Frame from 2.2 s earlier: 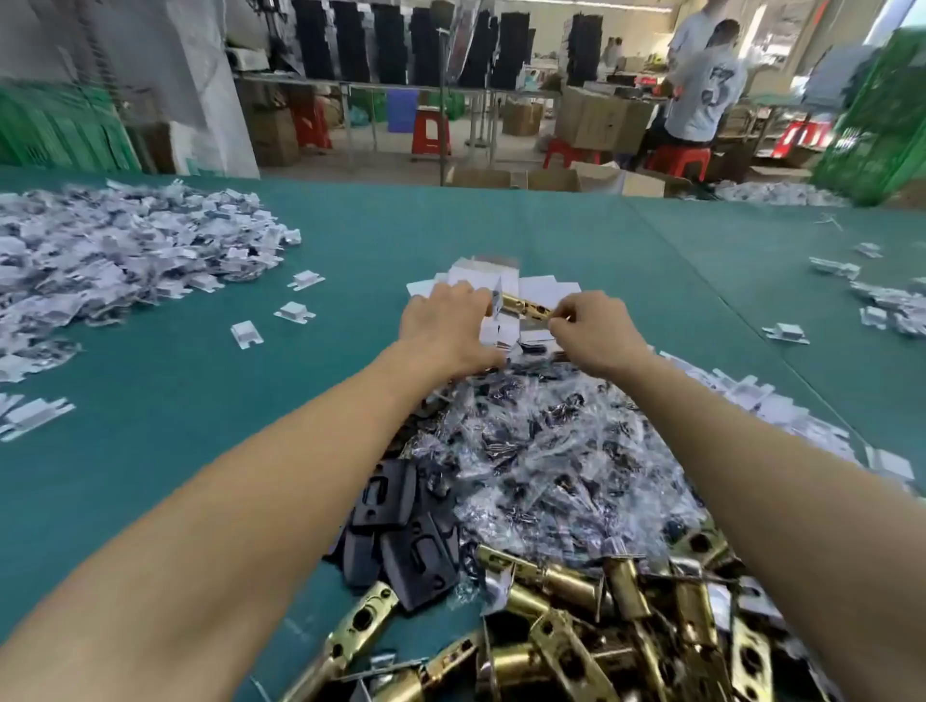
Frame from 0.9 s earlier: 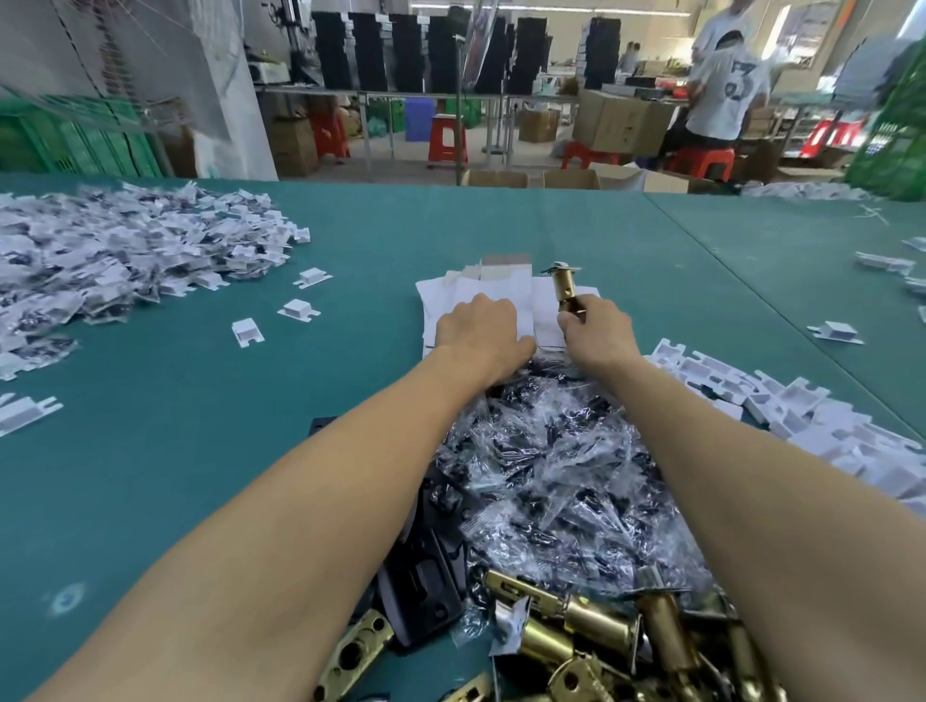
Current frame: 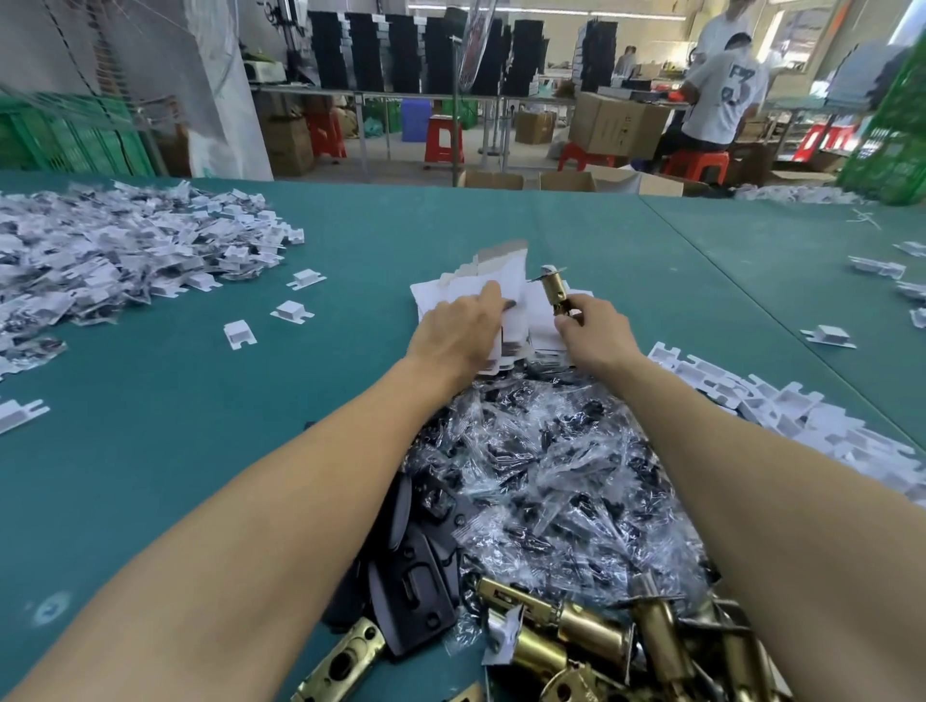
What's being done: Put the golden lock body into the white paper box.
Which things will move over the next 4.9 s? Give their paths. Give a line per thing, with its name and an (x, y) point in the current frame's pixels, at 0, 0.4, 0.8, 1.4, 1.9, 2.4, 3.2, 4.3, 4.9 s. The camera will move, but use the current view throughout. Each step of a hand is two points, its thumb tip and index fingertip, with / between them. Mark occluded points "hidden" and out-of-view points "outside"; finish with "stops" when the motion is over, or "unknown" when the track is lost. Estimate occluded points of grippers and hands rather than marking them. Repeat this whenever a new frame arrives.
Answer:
golden lock body: (556, 291) (562, 269) (529, 309) (524, 313) (528, 317) (534, 324) stops
white paper box: (495, 282) (495, 283) (484, 277) (459, 223) (479, 358) (538, 409) (432, 494) (487, 424) (489, 423)
left hand: (491, 298)/(486, 307) (461, 282)/(462, 298) (452, 278)/(453, 297) (338, 232)/(356, 260) (365, 353)/(387, 376) (602, 537)/(527, 297) (483, 360)/(411, 284) (559, 490)/(485, 312) (521, 481)/(500, 311)
right hand: (564, 313)/(554, 307) (570, 292)/(562, 286) (548, 317)/(537, 317) (544, 330)/(538, 297) (561, 311)/(568, 294) (539, 354)/(549, 339) (512, 406)/(516, 350) (529, 402)/(528, 383) (547, 384)/(552, 364)

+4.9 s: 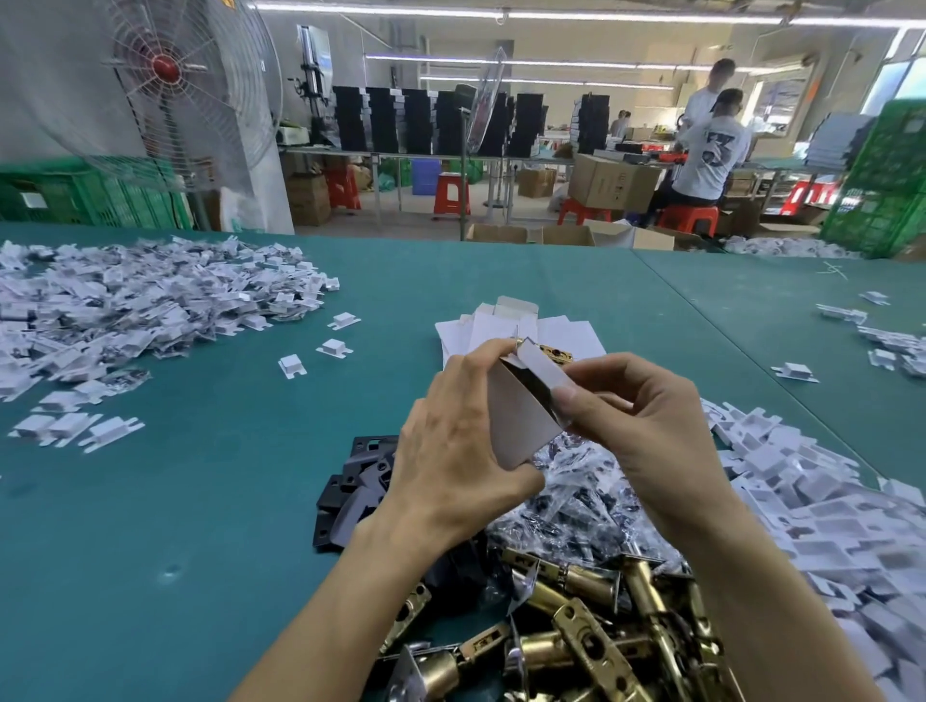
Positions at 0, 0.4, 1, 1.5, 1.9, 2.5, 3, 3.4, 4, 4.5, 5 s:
white paper box: (521, 405) (520, 408) (515, 407) (518, 428) (499, 426) (532, 372) (422, 351) (352, 338) (302, 309) (469, 445) (483, 473)
golden lock body: (407, 614) (407, 614) (407, 614) (407, 614) (407, 614) (407, 614) (407, 614) (373, 643) (414, 507) (617, 341) (563, 381)
left hand: (536, 467)/(521, 343) (545, 451)/(500, 332) (553, 443)/(496, 315) (567, 445)/(538, 343) (560, 420)/(529, 348) (573, 417)/(514, 326) (466, 318)/(473, 340) (402, 316)/(336, 320) (347, 276)/(274, 279) (488, 444)/(518, 445) (494, 506)/(526, 469)
right hand: (554, 392)/(557, 380) (543, 392)/(554, 396) (539, 393)/(529, 381) (552, 412)/(547, 382) (526, 416)/(514, 402) (563, 387)/(586, 348) (488, 461)/(468, 383) (419, 598)/(366, 591) (443, 516)/(434, 491) (655, 342)/(662, 287) (595, 359)/(596, 311)

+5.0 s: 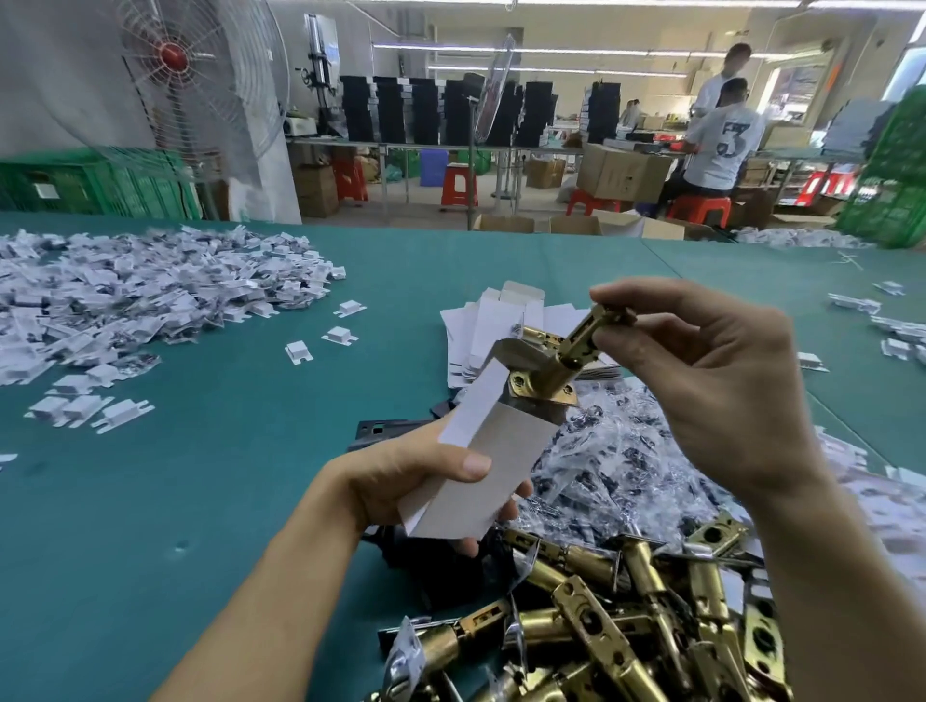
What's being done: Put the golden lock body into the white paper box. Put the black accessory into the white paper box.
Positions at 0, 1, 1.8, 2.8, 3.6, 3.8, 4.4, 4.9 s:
white paper box: (485, 452) (522, 426) (499, 392) (510, 387) (518, 388) (529, 381) (511, 355) (511, 369)
left hand: (494, 481)/(528, 450) (520, 470)/(536, 430) (525, 421)/(523, 414) (534, 433)/(527, 403) (554, 427)/(540, 414) (555, 424)/(539, 406) (546, 393)/(528, 380) (532, 402)/(517, 407)
right hand: (596, 337)/(597, 288) (564, 367)/(547, 337) (550, 359)/(546, 297) (656, 327)/(654, 296) (521, 365)/(527, 348) (563, 335)/(559, 324) (570, 297)/(568, 292) (549, 332)/(559, 380)

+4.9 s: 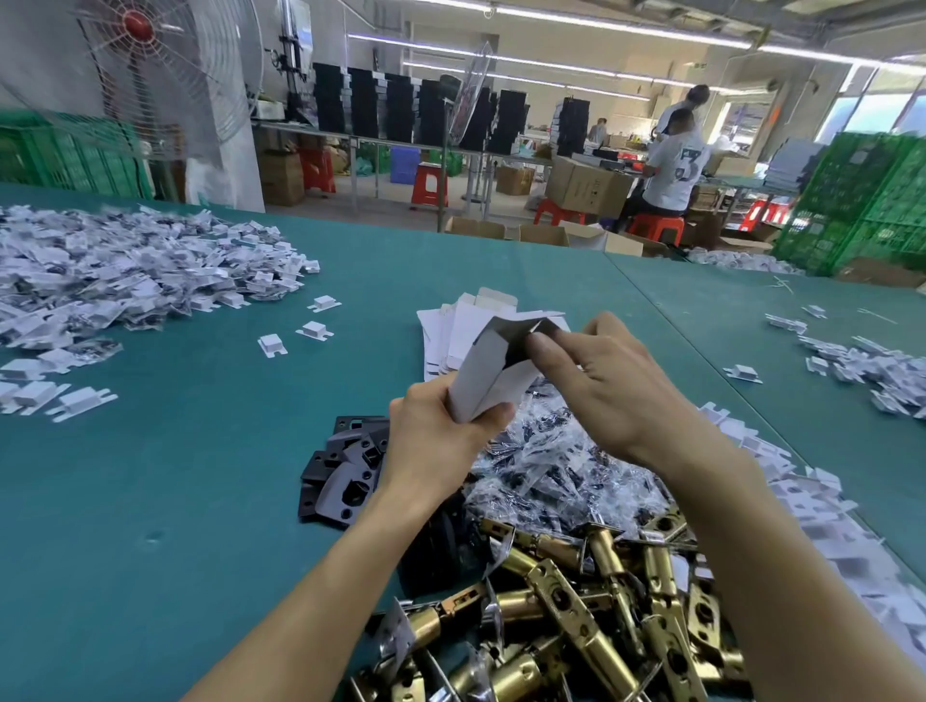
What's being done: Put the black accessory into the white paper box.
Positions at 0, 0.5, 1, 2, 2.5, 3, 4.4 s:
white paper box: (495, 371) (414, 324) (419, 329) (427, 344) (438, 348) (451, 360) (431, 354)
black strike plate: (434, 554) (434, 554) (421, 545) (486, 481) (503, 488) (482, 468) hidden
left hand: (511, 401)/(499, 406) (432, 351)/(423, 343) (437, 359)/(420, 359) (444, 369)/(427, 359) (452, 375)/(437, 361) (464, 407)/(451, 381) (459, 374)/(436, 361)
right hand: (534, 338)/(539, 382) (431, 515)/(442, 487) (422, 578)/(423, 500) (489, 444)/(470, 431) (506, 470)/(482, 469) (497, 455)/(489, 454) (547, 366)/(542, 358)

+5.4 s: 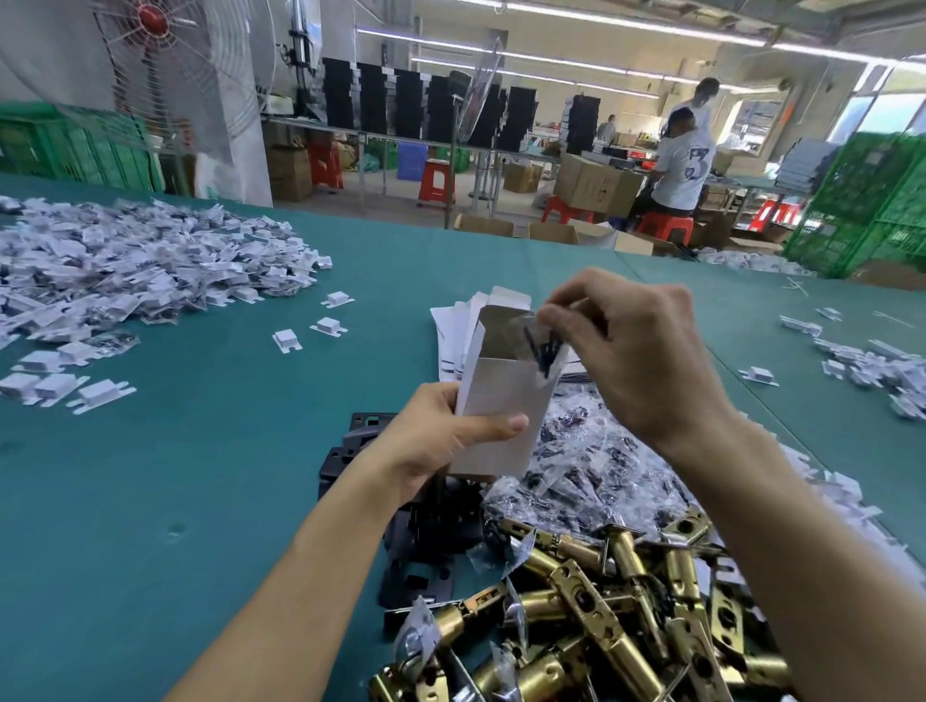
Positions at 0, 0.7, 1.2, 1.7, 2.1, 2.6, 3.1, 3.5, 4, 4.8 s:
white paper box: (503, 398) (513, 404) (508, 388) (510, 398) (518, 407) (516, 435) (516, 440) (511, 443) (512, 442) (507, 448)
left hand: (526, 429)/(517, 409) (545, 434)/(528, 413) (539, 424)/(524, 400) (534, 437)/(525, 410) (531, 436)/(532, 407) (527, 408)/(489, 354) (527, 403)/(520, 372) (516, 411)/(489, 370) (520, 415)/(497, 364) (516, 396)/(509, 373)
right hand: (546, 308)/(546, 308) (546, 308)/(553, 301) (522, 330)/(528, 344) (521, 393)/(504, 363) (541, 402)/(557, 350) (547, 412)/(530, 390) (558, 385)/(573, 387) (542, 401)/(544, 391) (541, 400)/(539, 397) (539, 417)/(527, 396)

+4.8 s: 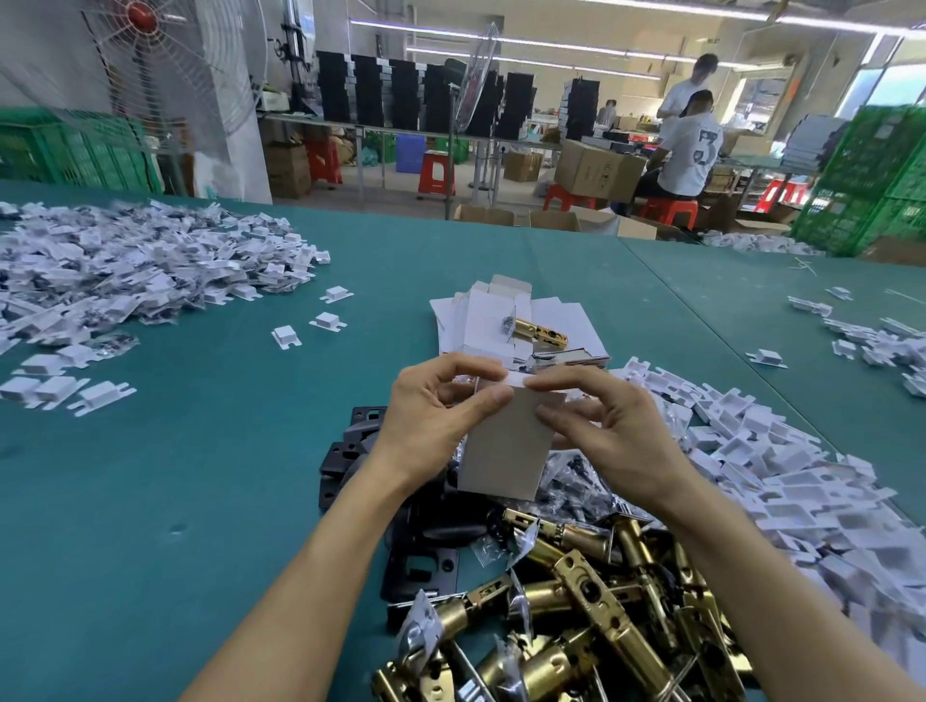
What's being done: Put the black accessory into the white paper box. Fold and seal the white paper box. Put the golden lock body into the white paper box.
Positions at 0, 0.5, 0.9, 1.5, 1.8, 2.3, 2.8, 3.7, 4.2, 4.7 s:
golden lock body: (537, 333) (537, 333) (537, 333) (525, 328) (530, 333) (551, 313) (552, 310) (532, 331) hidden hidden
white paper box: (508, 439) (492, 363) (344, 332) (325, 366) stops
white paper box: (492, 318) (492, 318) (492, 318) (492, 318) (501, 305) (501, 310) (499, 300) (478, 259) (517, 296) (585, 267)
left hand: (515, 385)/(507, 362) (463, 342)/(448, 345) (321, 338)/(308, 335) (485, 330)/(480, 312) (507, 372)/(491, 340) (508, 349)/(485, 343) (474, 314)/(471, 317) (399, 293)/(400, 304) (403, 341)/(405, 354) (567, 445)/(513, 283)
right hand: (540, 406)/(527, 384) (534, 365)/(532, 349) (520, 394)/(509, 390) (544, 330)/(543, 298) (536, 349)/(539, 334) (547, 328)/(551, 334) (548, 325)/(553, 328) (538, 348)/(545, 312) (573, 290)/(553, 301) (565, 315)/(559, 308)

